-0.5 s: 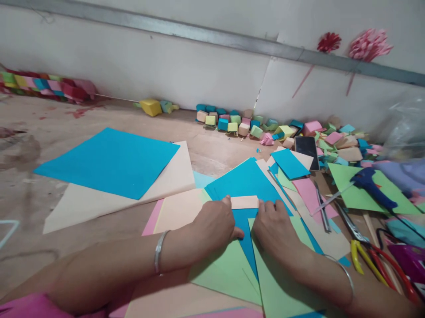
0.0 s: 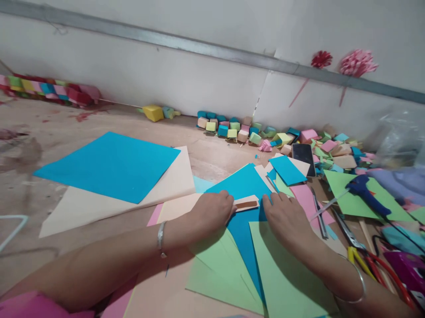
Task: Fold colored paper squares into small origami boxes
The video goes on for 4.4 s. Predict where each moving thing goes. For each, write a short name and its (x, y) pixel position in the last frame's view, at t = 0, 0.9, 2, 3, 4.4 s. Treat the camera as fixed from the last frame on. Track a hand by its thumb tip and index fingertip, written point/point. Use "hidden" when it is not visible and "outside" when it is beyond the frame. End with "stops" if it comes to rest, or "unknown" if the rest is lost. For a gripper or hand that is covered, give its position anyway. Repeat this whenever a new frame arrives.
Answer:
folded peach origami paper: (246, 203) (237, 202) (238, 200) (239, 197) (241, 196)
left hand: (234, 208)/(225, 210) (227, 194)/(226, 196) (234, 216)/(232, 197) (220, 198)/(218, 200) (232, 201)/(220, 209)
right hand: (274, 208)/(268, 208) (250, 208)/(250, 193) (258, 213)/(253, 220) (269, 205)/(257, 195) (247, 204)/(259, 204)

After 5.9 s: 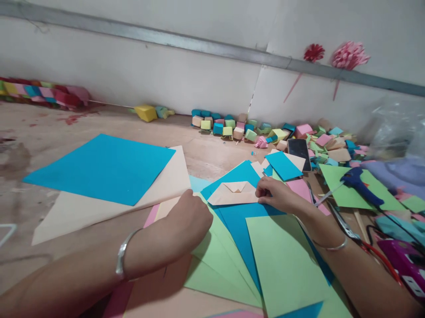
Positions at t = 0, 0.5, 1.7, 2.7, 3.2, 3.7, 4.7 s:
folded peach origami paper: (234, 193) (238, 194) (228, 208) (236, 198) (239, 198) (231, 197) (227, 202)
left hand: (199, 220)/(194, 232) (227, 206)/(223, 196) (228, 193)/(232, 192) (231, 205)/(223, 207) (230, 206)/(225, 201) (216, 213)/(234, 211) (192, 231)/(189, 246)
right hand: (259, 199)/(261, 199) (257, 196)/(250, 195) (248, 198)/(242, 203) (245, 200)/(245, 199) (254, 201)/(257, 196) (257, 200)/(258, 196) (244, 203)/(249, 209)

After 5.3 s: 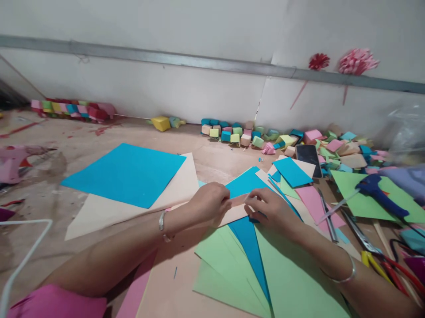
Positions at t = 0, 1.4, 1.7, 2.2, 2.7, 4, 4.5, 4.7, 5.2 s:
folded peach origami paper: (235, 208) (242, 210) (240, 209) (243, 210) (242, 211) (251, 182) (240, 206) (243, 209) (242, 209)
left hand: (229, 200)/(220, 208) (231, 215)/(227, 208) (229, 217)/(228, 208) (233, 215)/(234, 212) (235, 212)/(236, 213) (235, 176)/(226, 162) (244, 207)/(246, 211) (248, 217)/(254, 217) (248, 214)/(247, 211)
right hand: (251, 207)/(249, 208) (254, 223)/(254, 229) (249, 218)/(249, 224) (248, 216)/(248, 222) (249, 215)/(249, 223) (263, 187)/(264, 191) (247, 206)/(253, 206) (249, 201)/(254, 203) (251, 203)/(252, 207)

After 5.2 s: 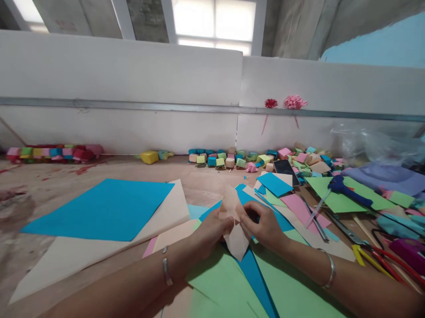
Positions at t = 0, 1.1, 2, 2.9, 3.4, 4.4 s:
folded peach origami paper: (234, 223) (238, 228) (238, 228) (236, 231) (233, 227) (238, 221)
left hand: (240, 226)/(239, 224) (246, 216)/(242, 221) (236, 229)/(241, 220) (245, 221)/(244, 226) (235, 223)/(238, 217) (233, 223)/(235, 208)
right hand: (242, 215)/(244, 220) (244, 218)/(246, 221) (246, 214)/(245, 218) (244, 218)/(243, 217) (244, 218)/(242, 209) (249, 212)/(246, 210)

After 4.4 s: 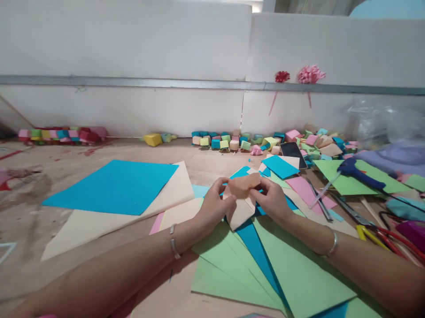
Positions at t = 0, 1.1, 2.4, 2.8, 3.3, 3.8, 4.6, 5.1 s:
folded peach origami paper: (240, 200) (244, 210) (251, 219) (259, 215) (257, 221) (254, 230) (255, 219) (248, 224)
left hand: (235, 201)/(237, 187) (244, 190)/(243, 195) (246, 197)/(243, 199) (248, 200)/(247, 201) (247, 198)/(244, 200) (249, 202)/(243, 203) (245, 194)/(242, 198) (247, 208)/(244, 200)
right hand: (252, 191)/(249, 190) (249, 196)/(246, 197) (249, 197)/(247, 200) (252, 195)/(252, 199) (251, 197)/(253, 202) (249, 203)/(252, 210) (246, 196)/(254, 199) (249, 201)/(250, 203)

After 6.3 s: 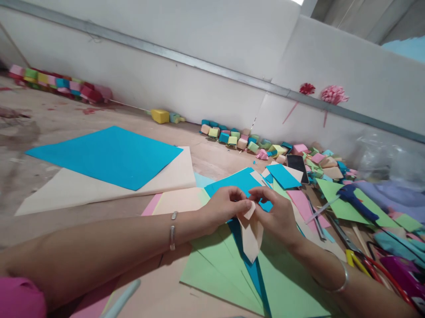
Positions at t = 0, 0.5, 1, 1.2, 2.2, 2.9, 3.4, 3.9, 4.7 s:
folded peach origami paper: (251, 229) (246, 226) (248, 230) (246, 231) (252, 231) (252, 237) (242, 233) (242, 232) (255, 181)
left hand: (257, 203)/(248, 205) (248, 200)/(248, 204) (248, 203)/(249, 207) (246, 205)/(248, 208) (248, 195)/(261, 212) (250, 195)/(268, 221) (250, 198)/(266, 224) (253, 198)/(272, 225) (258, 195)/(249, 180)
right hand: (254, 203)/(250, 197) (254, 201)/(247, 199) (253, 203)/(251, 207) (254, 205)/(252, 209) (259, 205)/(258, 212) (261, 205)/(260, 219) (254, 206)/(259, 220) (255, 206)/(258, 219) (253, 195)/(254, 197)

